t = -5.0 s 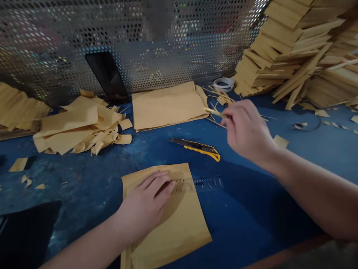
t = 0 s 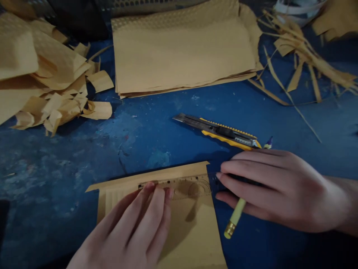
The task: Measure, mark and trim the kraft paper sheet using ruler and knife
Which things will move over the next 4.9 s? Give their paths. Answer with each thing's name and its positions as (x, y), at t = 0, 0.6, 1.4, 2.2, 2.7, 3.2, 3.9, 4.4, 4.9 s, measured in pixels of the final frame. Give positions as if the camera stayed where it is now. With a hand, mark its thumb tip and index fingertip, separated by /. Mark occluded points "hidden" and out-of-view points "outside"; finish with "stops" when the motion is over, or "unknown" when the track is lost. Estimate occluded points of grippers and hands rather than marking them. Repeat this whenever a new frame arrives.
yellow pencil with purple spots: (248, 188) (248, 186) hidden (278, 192) (272, 189) (270, 187) (269, 185) (268, 185) (267, 180)
left hand: (153, 227)/(169, 196) (183, 233)/(185, 197) (184, 232)/(185, 196) (182, 230)/(184, 194) (180, 249)/(181, 199) (182, 251)/(181, 199) (182, 250)/(186, 200) (179, 247)/(183, 205) (176, 247)/(182, 207)
right hand: (222, 188)/(220, 184) (224, 190)/(226, 185) (263, 197)/(233, 185) (212, 180)/(231, 190) (212, 181)/(232, 189) (212, 180)/(234, 189) (211, 181)/(232, 188) (215, 181)/(230, 189) (214, 176)/(236, 186)

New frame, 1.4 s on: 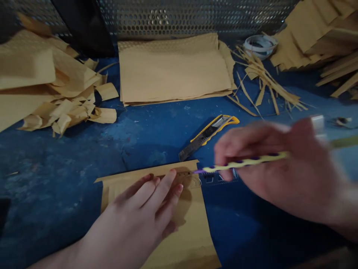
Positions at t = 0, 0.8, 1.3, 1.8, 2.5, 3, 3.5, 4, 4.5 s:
yellow pencil with purple spots: (277, 157) (244, 175) (240, 173) (239, 173) (239, 171) (236, 170) (237, 167) stops
left hand: (178, 220)/(179, 189) (176, 219)/(179, 187) (175, 235)/(176, 191) (176, 238)/(176, 191) (177, 237)/(179, 192) (173, 236)/(177, 198) (171, 236)/(177, 200) (171, 236)/(177, 200) (170, 238)/(177, 205)
right hand: (226, 169)/(213, 170) (200, 173)/(214, 177) (201, 173)/(215, 177) (201, 173)/(216, 177) (200, 173)/(215, 176) (202, 172)/(212, 176) (202, 169)/(218, 174) stops

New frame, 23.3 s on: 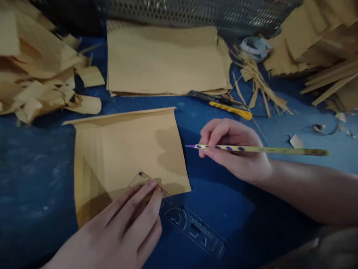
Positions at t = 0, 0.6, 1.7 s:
yellow pencil with purple spots: (256, 149) (213, 100) hidden
clear plastic ruler: hidden (175, 196) (171, 181)
kraft paper sheet with folded edge: (130, 160) (130, 160) (127, 191)
right hand: (208, 150)/(219, 152) (209, 116)/(207, 102) (181, 129)/(159, 125)

